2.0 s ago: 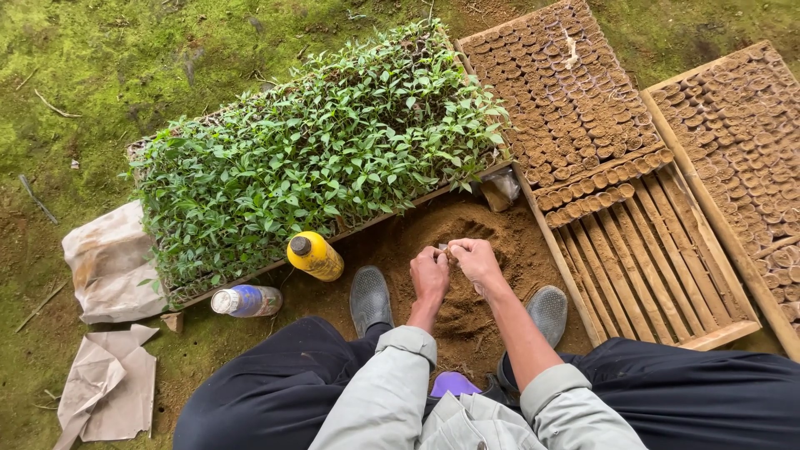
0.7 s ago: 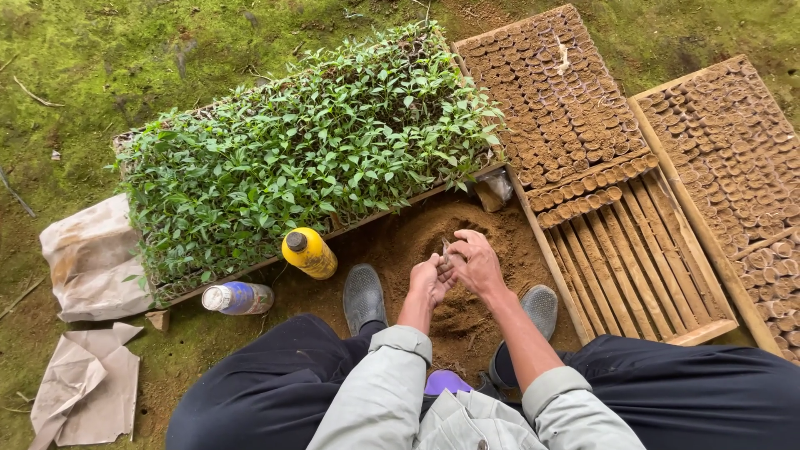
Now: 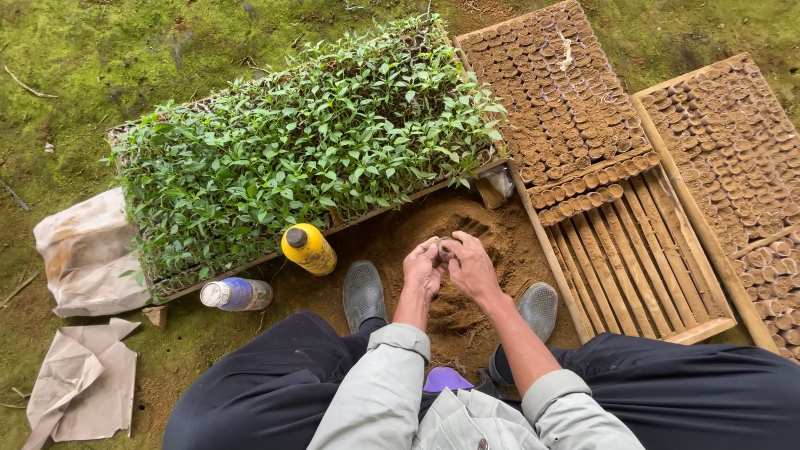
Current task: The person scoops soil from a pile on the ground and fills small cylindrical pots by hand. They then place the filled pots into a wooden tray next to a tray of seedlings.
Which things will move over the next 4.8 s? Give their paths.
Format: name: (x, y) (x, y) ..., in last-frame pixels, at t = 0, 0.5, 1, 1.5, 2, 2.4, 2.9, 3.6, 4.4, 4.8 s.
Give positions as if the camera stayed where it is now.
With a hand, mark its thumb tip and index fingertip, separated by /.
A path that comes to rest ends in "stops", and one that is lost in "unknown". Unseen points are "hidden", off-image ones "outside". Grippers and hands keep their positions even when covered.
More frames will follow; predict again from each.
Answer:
right hand: (456, 260)/(442, 246) (463, 248)/(471, 230) (442, 286)/(446, 273) (471, 252)/(470, 247) (454, 239)/(450, 233) (455, 238)/(450, 233) (453, 240)/(449, 232) (457, 247)/(452, 241) (450, 289)/(450, 271) (464, 260)/(463, 251)

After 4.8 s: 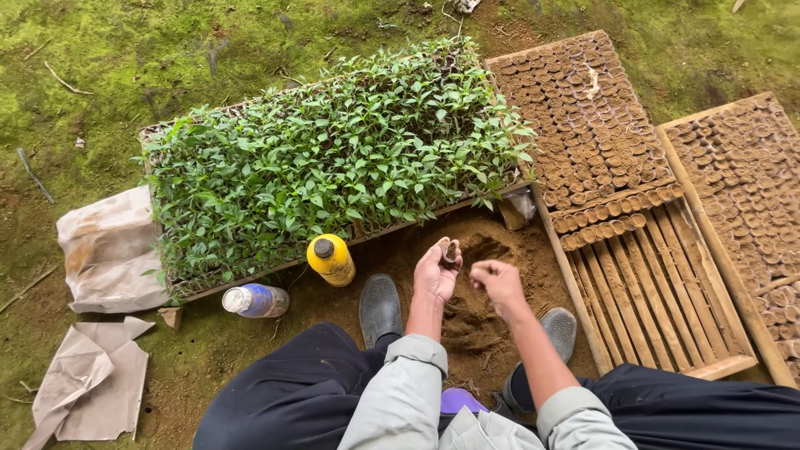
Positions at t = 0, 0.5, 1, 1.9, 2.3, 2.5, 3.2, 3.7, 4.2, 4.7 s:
right hand: (474, 273)/(473, 264) (464, 251)/(459, 242) (468, 254)/(458, 246) (455, 303)/(468, 282) (470, 280)/(468, 277) (480, 250)/(478, 243) (466, 243)/(470, 235) (452, 248)/(466, 240) (460, 291)/(470, 279) (460, 288)/(462, 283)

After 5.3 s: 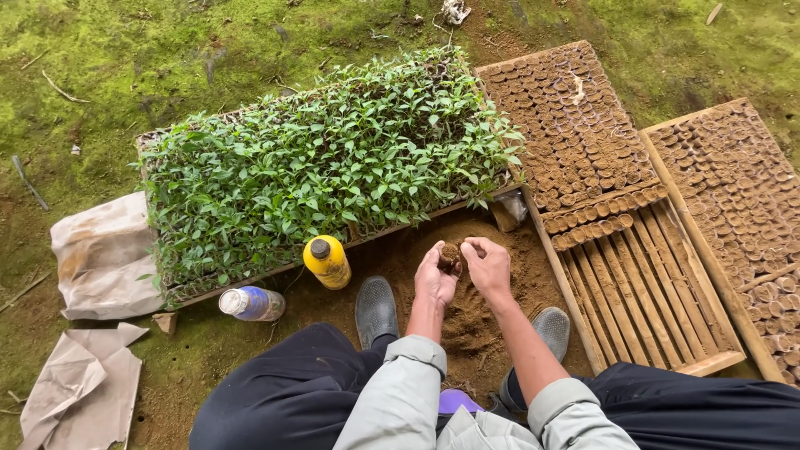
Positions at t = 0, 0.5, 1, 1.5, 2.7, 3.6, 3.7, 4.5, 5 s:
small soil-filled plastic pot: (449, 255) (452, 254) (450, 252) (451, 253) (541, 262) (646, 203) stops
left hand: (433, 247)/(440, 240) (437, 244)/(446, 238) (438, 243)/(445, 237) (438, 244)/(447, 239) (546, 246)/(548, 253) (592, 259)/(583, 248) (592, 257)/(583, 247) (588, 261)/(582, 251) (543, 261)/(543, 261)
right hand: (464, 248)/(465, 241) (449, 244)/(456, 242) (451, 245)/(456, 244) (456, 244)/(459, 243) (559, 249)/(559, 248) (652, 196)/(652, 194) (649, 196)/(651, 193) (643, 196)/(645, 196) (626, 231)/(626, 225)

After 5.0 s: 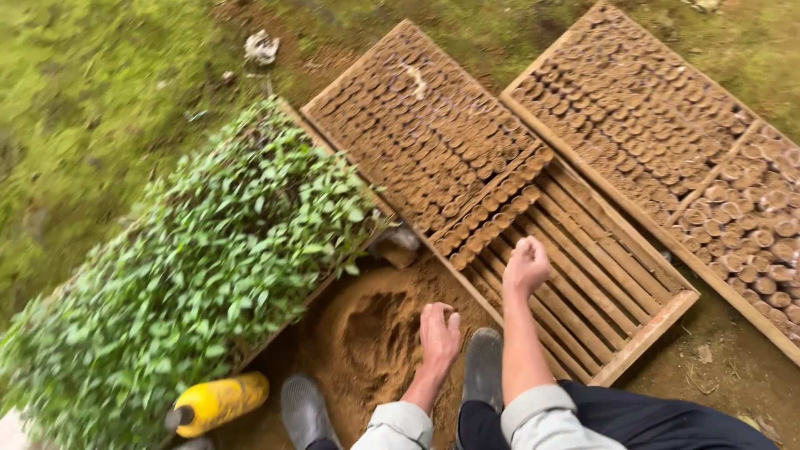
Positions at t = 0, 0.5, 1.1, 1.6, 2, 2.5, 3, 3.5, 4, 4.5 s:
small clear plastic sleeve pot: hidden hidden hidden (420, 241) (406, 292) (402, 338) (390, 343) (398, 343) (393, 342) (389, 344)
left hand: (451, 317)/(453, 315) (390, 329)/(399, 346) (379, 324)/(387, 328) (383, 326)/(391, 331) (387, 318)/(392, 318) (396, 327)/(398, 337) (378, 335)/(385, 342) (389, 339)/(389, 339) (363, 363)/(362, 345) (393, 362)/(383, 340)
right hand: (524, 244)/(521, 237) (421, 286)/(423, 285) (421, 239)/(422, 238) (429, 245)/(428, 245) (417, 293)/(419, 294) (401, 332)/(407, 324) (401, 345)/(404, 342) (402, 343)/(402, 345) (403, 339)/(404, 345) (401, 345)/(400, 349)

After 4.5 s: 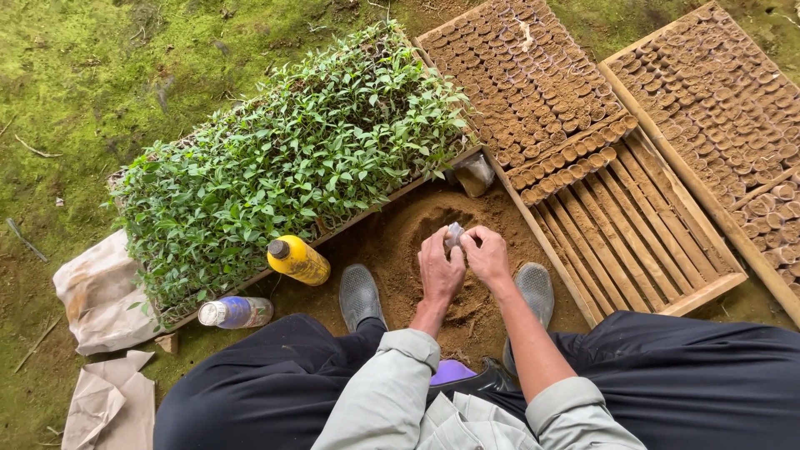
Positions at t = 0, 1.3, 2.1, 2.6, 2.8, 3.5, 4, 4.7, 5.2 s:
small clear plastic sleeve pot: (454, 235) (450, 236) (425, 242) (421, 239) (424, 240) (438, 237) (439, 240) (436, 241) (435, 248)
left hand: (456, 249)/(450, 230) (447, 242)/(449, 245) (419, 249)/(421, 248) (417, 245)/(419, 247) (418, 245)/(421, 247) (436, 242)/(439, 243) (440, 243)/(444, 245) (432, 241)/(434, 241) (431, 245)/(436, 244)
right hand: (463, 239)/(461, 243) (457, 242)/(457, 240) (432, 265)/(441, 247) (443, 268)/(438, 267) (439, 244)/(438, 241) (447, 234)/(442, 228) (446, 236)/(442, 231) (443, 241)/(448, 232) (442, 245)/(440, 230)

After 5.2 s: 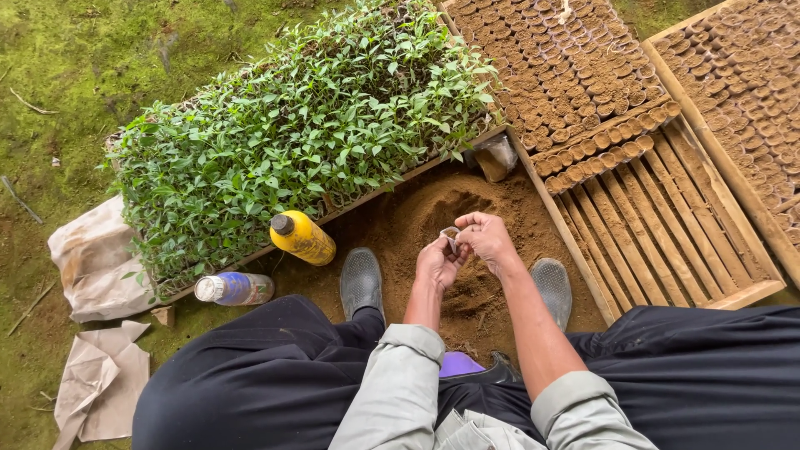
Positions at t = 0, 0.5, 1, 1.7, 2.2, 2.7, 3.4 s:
left hand: (446, 235)/(450, 235) (445, 227)/(448, 221) (430, 226)/(433, 219) stops
right hand: (458, 236)/(457, 220) (457, 230)/(465, 221) (460, 254)/(475, 253) (456, 224)/(452, 218) (454, 226)/(443, 219) (457, 232)/(451, 219) (455, 217)/(455, 214)

